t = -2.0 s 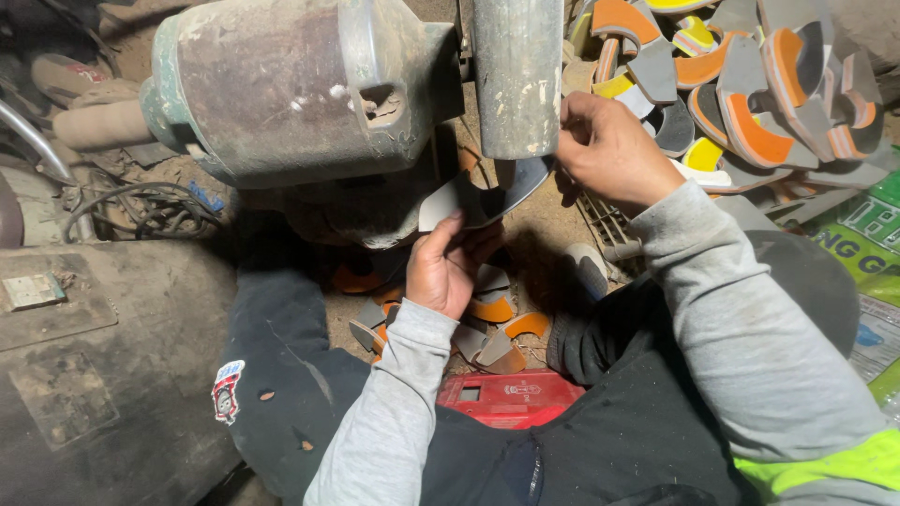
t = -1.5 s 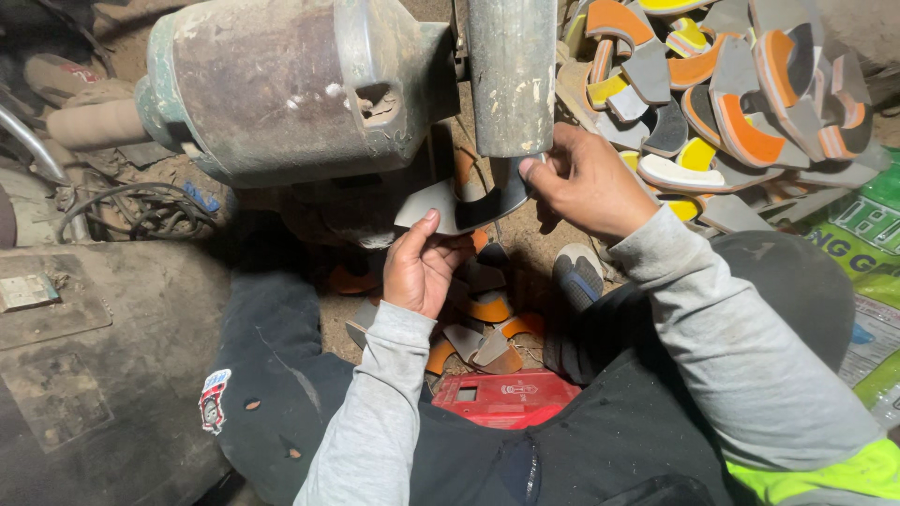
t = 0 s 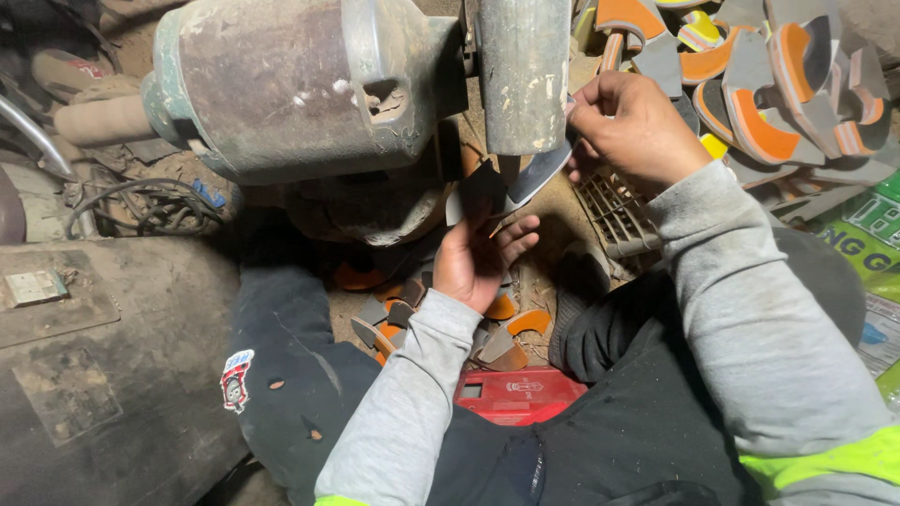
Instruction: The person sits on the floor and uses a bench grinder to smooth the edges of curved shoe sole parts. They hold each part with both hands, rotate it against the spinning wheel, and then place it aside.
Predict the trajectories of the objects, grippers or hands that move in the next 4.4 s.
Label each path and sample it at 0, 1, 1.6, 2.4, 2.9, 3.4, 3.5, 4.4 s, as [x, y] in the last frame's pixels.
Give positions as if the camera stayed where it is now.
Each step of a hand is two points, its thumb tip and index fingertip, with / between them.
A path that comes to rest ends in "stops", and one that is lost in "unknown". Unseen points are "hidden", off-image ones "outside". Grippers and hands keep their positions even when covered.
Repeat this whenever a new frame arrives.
curved black and grey sole piece: [515, 190] [474, 211] [457, 235] [476, 222] [461, 240] [485, 214] [486, 212] [447, 243]
left hand: [471, 208]/[499, 199] [436, 212]/[451, 210] [416, 215]/[424, 222] [441, 219]/[454, 212] [428, 228]/[441, 218] [456, 219]/[468, 206] [457, 215]/[470, 207] [422, 233]/[431, 221]
right hand: [568, 107]/[571, 121] [533, 166]/[550, 169] [526, 230]/[541, 230] [530, 171]/[549, 179] [536, 222]/[546, 217] [548, 154]/[559, 163] [547, 152]/[561, 160] [527, 269]/[536, 251]

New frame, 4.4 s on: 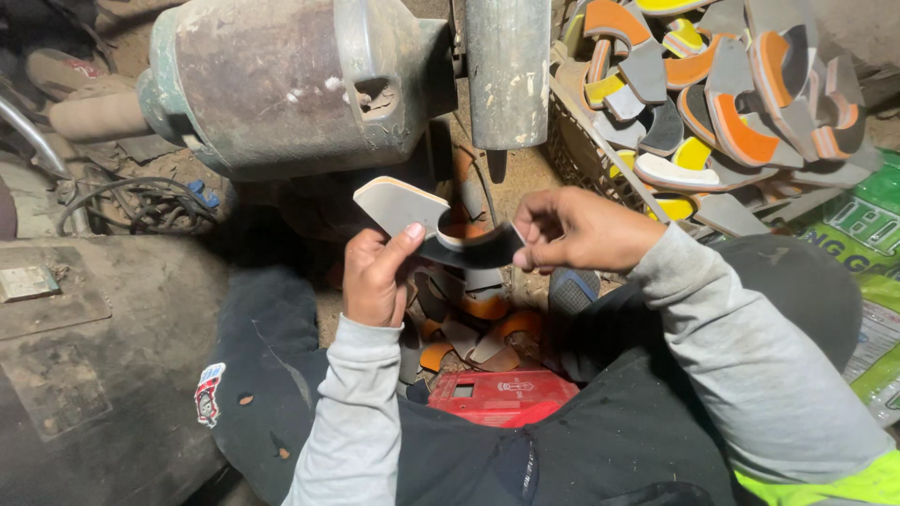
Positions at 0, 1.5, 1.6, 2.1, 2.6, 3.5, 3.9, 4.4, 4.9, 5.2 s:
curved black and grey sole piece: [439, 242] [567, 214] [570, 218] [570, 219] [521, 221] [550, 231] [551, 236] [725, 120] hidden hidden
left hand: [414, 232]/[423, 220] [574, 258]/[581, 249] [577, 249]/[584, 241] [580, 230]/[585, 230] [501, 261]/[490, 231] [543, 301]/[570, 257] [545, 276]/[536, 232] [491, 290]/[483, 268] [458, 283]/[459, 274] [496, 271]/[506, 247]
right hand: [516, 268]/[526, 250] [539, 151]/[529, 149] [530, 147]/[527, 145] [522, 125]/[508, 112] [568, 198]/[536, 173] [594, 185]/[558, 156] [586, 194]/[565, 170] [802, 109]/[808, 99] unknown

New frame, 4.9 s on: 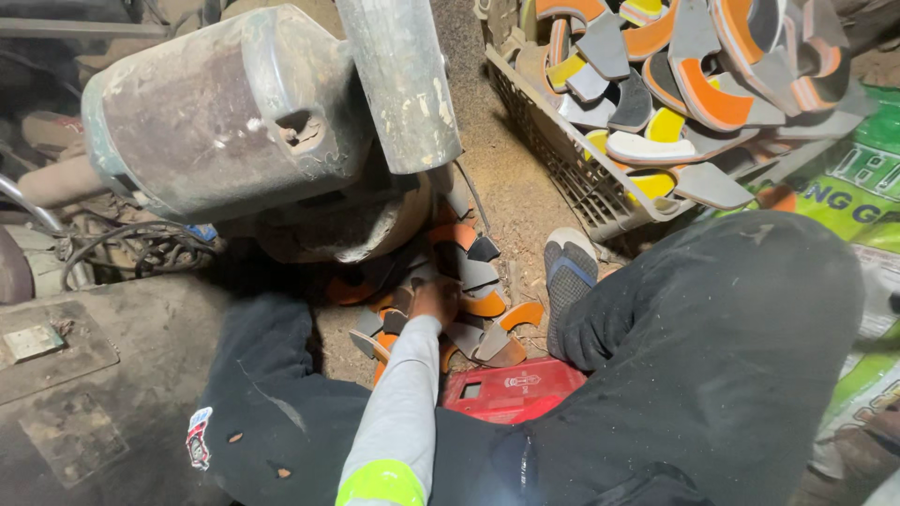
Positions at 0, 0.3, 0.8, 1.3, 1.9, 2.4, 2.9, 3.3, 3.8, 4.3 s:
curved brown and grey sole piece: hidden hidden [478, 257] [510, 221] [512, 208] [538, 201] [533, 201] [535, 205] [533, 214] [533, 203]
left hand: [457, 283]/[457, 273] [493, 267]/[500, 242] [506, 246]/[499, 241] [472, 253]/[468, 239] [531, 266]/[490, 217] [557, 232]/[564, 235] [549, 219]/[560, 221] [547, 221]/[561, 219] [553, 243]/[555, 244] [547, 221]/[560, 217]

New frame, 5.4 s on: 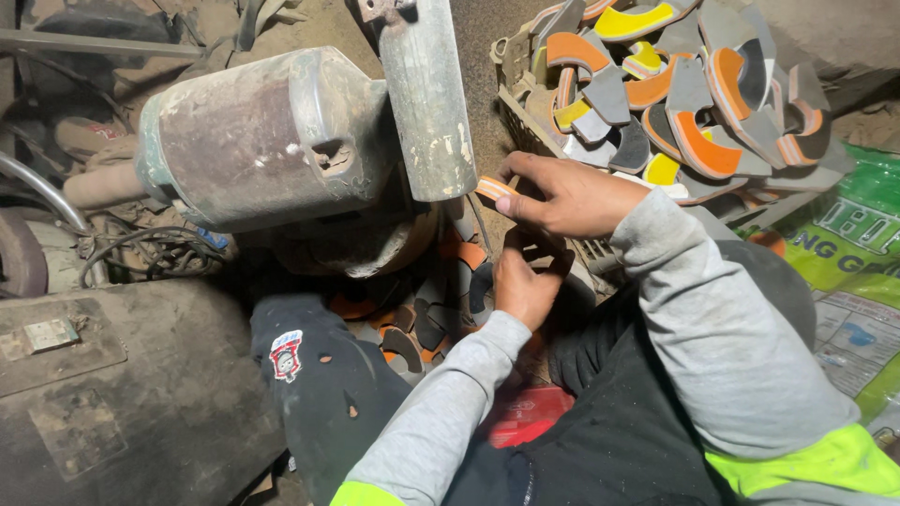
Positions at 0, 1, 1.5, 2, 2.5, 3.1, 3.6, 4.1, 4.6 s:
curved brown and grey sole piece: [527, 222] [509, 210] [522, 229] [505, 235] [506, 237] [496, 231] [491, 224] [490, 222] [495, 234]
left hand: [569, 256]/[541, 234] [590, 246]/[576, 224] [576, 262]/[574, 239] [539, 268]/[551, 246] [517, 261]/[532, 254] [499, 248]/[527, 239] [487, 240]/[518, 222] [485, 236]/[516, 221] [508, 259]/[519, 243]
right hand: [501, 205]/[504, 181] [490, 204]/[484, 169] [486, 193]/[479, 161] [496, 176]/[479, 166] [489, 168]/[490, 173] [470, 168]/[480, 168] [467, 161]/[474, 163] [470, 161]/[474, 162] [501, 179]/[472, 160]

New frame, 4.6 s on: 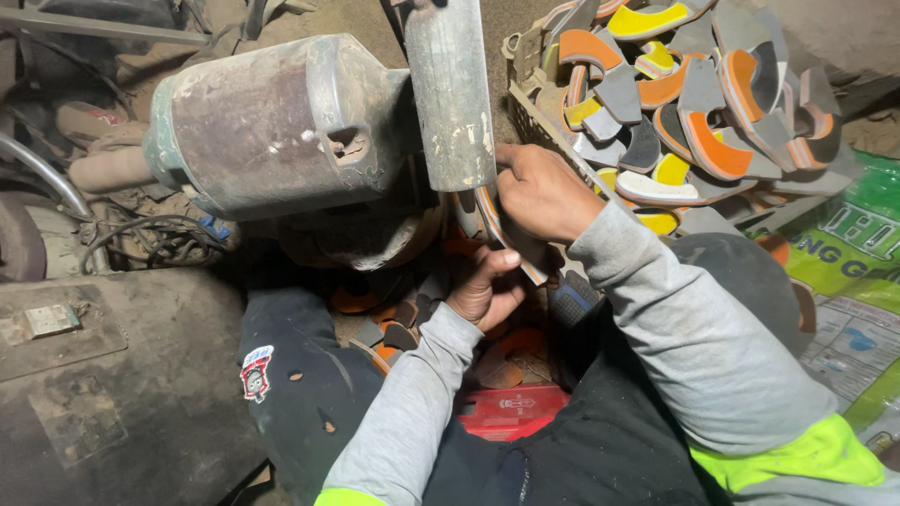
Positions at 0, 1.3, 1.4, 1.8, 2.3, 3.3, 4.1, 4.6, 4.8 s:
curved brown and grey sole piece: [502, 231] [543, 222] [542, 223] [540, 227] [540, 233] [498, 226] [493, 216] [502, 235] [508, 236]
left hand: [514, 255]/[525, 240] [594, 265]/[571, 242] [597, 262]/[577, 237] [601, 258]/[592, 233] [575, 273]/[582, 255] [499, 247]/[524, 251] [490, 232]/[509, 226] [515, 261]/[535, 264] [536, 273]/[550, 271]
right hand: [510, 175]/[481, 155] [524, 201]/[514, 192] [519, 201]/[511, 188] [508, 196]/[506, 177] [501, 183]/[494, 161] [495, 169]/[492, 146] [486, 160]/[488, 140] [494, 178]/[490, 149] [499, 191]/[486, 163]

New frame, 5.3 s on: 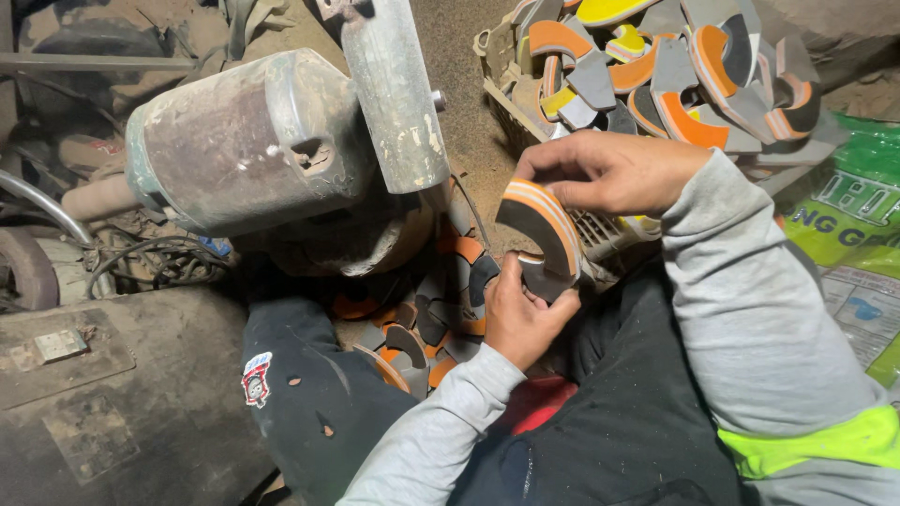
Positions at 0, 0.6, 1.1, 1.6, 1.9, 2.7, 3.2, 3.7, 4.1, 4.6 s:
curved brown and grey sole piece: [548, 236] [550, 252] [503, 204] [496, 203] [495, 200] [494, 191] [495, 189] [500, 200] [504, 209] [499, 213]
left hand: [572, 294]/[542, 270] [561, 300]/[590, 282] [566, 268]/[583, 246] [580, 251]/[588, 220] [585, 244]/[594, 214] [581, 233]/[594, 206] [580, 232]/[596, 202] [560, 237]/[581, 212] [538, 239]/[562, 228] [511, 237]/[533, 229]
right hand: [544, 205]/[516, 200] [537, 197]/[535, 183] [502, 221]/[499, 170] [505, 216]/[495, 164] [508, 213]/[490, 165] [525, 206]/[491, 162] [501, 198]/[496, 161] [487, 186]/[484, 148] [480, 184]/[480, 149] [482, 164]/[492, 141]

